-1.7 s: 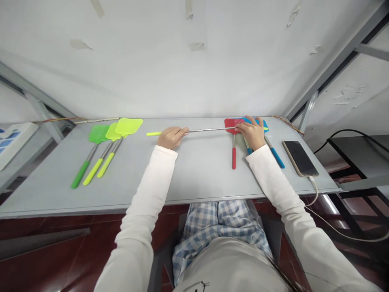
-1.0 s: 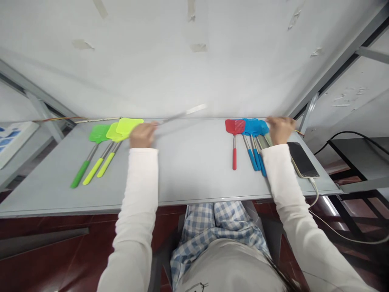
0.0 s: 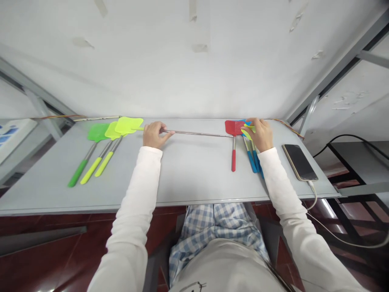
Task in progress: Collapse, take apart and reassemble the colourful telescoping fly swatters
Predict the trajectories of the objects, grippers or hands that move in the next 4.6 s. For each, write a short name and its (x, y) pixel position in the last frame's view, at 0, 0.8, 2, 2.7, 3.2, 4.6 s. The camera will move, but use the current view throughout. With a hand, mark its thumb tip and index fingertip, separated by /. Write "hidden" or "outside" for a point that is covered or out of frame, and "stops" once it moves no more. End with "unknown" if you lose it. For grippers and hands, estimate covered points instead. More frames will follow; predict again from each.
neon yellow telescoping fly swatter: (198, 133) (197, 132) (203, 133) (200, 137) (204, 137) (212, 138)
left hand: (173, 132)/(164, 132) (173, 130)/(163, 133) (191, 136)/(192, 135) (198, 139)/(196, 137) (200, 139)/(199, 137) (197, 140)/(191, 142)
right hand: (243, 126)/(245, 122) (236, 133)/(235, 133) (245, 131)/(238, 132) (240, 132)/(233, 133) (242, 130)/(237, 132) (229, 138)/(229, 141)

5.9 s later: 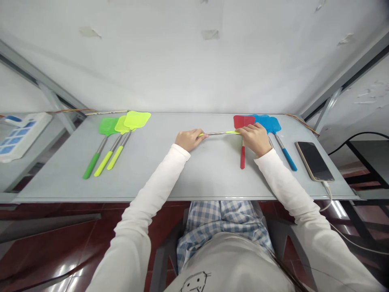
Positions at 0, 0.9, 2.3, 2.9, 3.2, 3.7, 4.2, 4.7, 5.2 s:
neon yellow telescoping fly swatter: (221, 133) (216, 129) (210, 127) (208, 125) (210, 122) (211, 122) (216, 127) (209, 128) (213, 131)
left hand: (208, 135)/(201, 137) (204, 133)/(203, 132) (185, 129)/(181, 133) (181, 126)/(179, 127) (177, 125)/(175, 126) (174, 123)/(170, 126) (190, 130)/(184, 133) (197, 131)/(193, 128) (201, 132)/(200, 130)
right hand: (243, 131)/(237, 133) (238, 125)/(235, 126) (244, 124)/(238, 122) (251, 121)/(249, 123) (260, 118)/(257, 117) (272, 117)/(264, 117) (267, 118)/(258, 121) (249, 124)/(244, 122) (246, 129)/(243, 124)

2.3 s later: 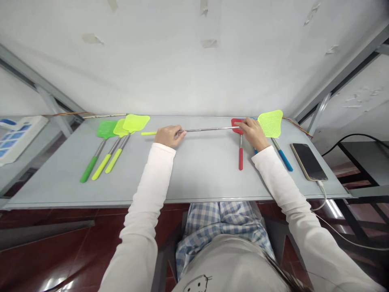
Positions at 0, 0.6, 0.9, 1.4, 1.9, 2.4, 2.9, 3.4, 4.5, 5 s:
neon yellow telescoping fly swatter: (211, 129) (209, 127) (211, 124) (211, 124) (215, 129) (211, 129) (214, 132) (215, 138) (228, 137) (245, 147)
red telescoping fly swatter: (241, 142) (241, 142) (241, 142) (241, 142) (241, 142) (241, 142) (241, 142) (241, 142) (243, 143) (254, 143)
left hand: (184, 132)/(180, 135) (180, 129)/(179, 130) (177, 128)/(174, 129) (174, 126)/(170, 129) (190, 133)/(183, 135) (196, 133)/(192, 131) (200, 135)/(199, 133) (215, 140)/(213, 137) (230, 142)/(226, 138) (245, 145)/(241, 140)
right hand: (241, 127)/(236, 125) (248, 124)/(247, 126) (257, 121)/(254, 121) (268, 121)/(261, 120) (264, 121)/(255, 124) (246, 127)/(242, 125) (244, 132)/(240, 127) (229, 136)/(226, 134) (239, 141)/(241, 132) (248, 137)/(246, 132)

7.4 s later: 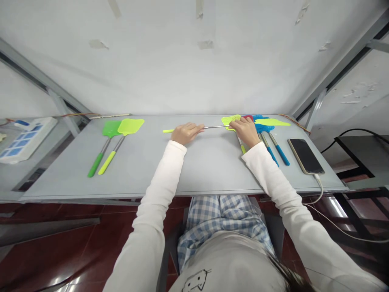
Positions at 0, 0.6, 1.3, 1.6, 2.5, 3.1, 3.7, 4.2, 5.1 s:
neon yellow telescoping fly swatter: (225, 127) (224, 124) (210, 129) (210, 126) (215, 130) (207, 131) (231, 141) (234, 140) (234, 140)
neon yellow telescoping fly swatter: (119, 144) (119, 144) (119, 144) (119, 144) (119, 144) (119, 144) (119, 144) (119, 144) (216, 130)
left hand: (202, 130)/(200, 130) (189, 130)/(182, 134) (179, 124)/(178, 132) (177, 122)/(179, 131) (200, 127)/(199, 136) (208, 140)/(206, 135) (230, 149)/(230, 143) (203, 134)/(203, 130) (211, 132)/(211, 130)
right hand: (230, 125)/(231, 128) (241, 122)/(240, 122) (232, 129)/(234, 130) (234, 125)/(231, 123) (232, 129)/(227, 128) (236, 131)/(241, 123) (238, 138)/(239, 131) (230, 136)/(231, 129) (230, 134)/(222, 125)

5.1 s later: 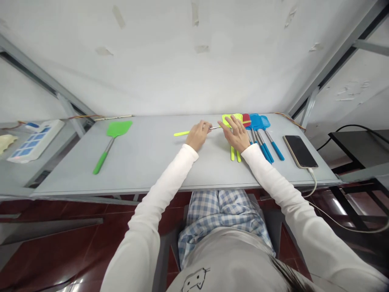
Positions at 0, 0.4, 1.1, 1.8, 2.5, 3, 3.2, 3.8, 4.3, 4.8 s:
neon yellow telescoping fly swatter: (214, 128) (219, 134) (222, 132) (218, 125) (207, 128) (208, 126) (212, 129) (215, 134) (210, 130) (211, 135)
left hand: (209, 130)/(209, 128) (219, 136)/(218, 134) (206, 134)/(205, 134) (180, 130)/(179, 131) (169, 131)/(165, 133) (177, 130)/(174, 131) (192, 134)/(189, 135) (208, 136)/(204, 138) (194, 133)/(195, 132) (208, 139)/(209, 137)
right hand: (226, 131)/(219, 124) (225, 132)/(224, 134) (229, 132)/(227, 132) (254, 120)/(250, 122) (253, 125)/(253, 125) (249, 122)/(248, 124) (240, 126)/(238, 128) (229, 131)/(227, 134) (238, 125)/(238, 130) (233, 128)/(227, 134)

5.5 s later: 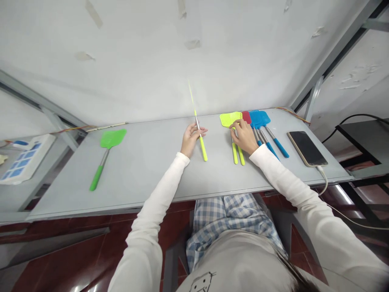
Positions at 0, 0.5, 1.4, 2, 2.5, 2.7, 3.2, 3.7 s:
neon yellow telescoping fly swatter: (197, 122) (221, 134) (217, 126) (219, 125) (211, 127) (209, 126) (217, 135) (210, 134)
left hand: (202, 128)/(200, 124) (223, 138)/(221, 133) (194, 132)/(194, 131) (172, 130)/(168, 139) (150, 130)/(150, 139) (152, 130)/(152, 139) (193, 132)/(193, 140) (182, 129)/(183, 140)
right hand: (232, 130)/(229, 128) (231, 134)/(229, 131) (239, 122)/(237, 123) (250, 120)/(248, 123) (263, 115)/(265, 118) (257, 117)/(258, 122) (225, 134)/(225, 137) (228, 129)/(230, 133)

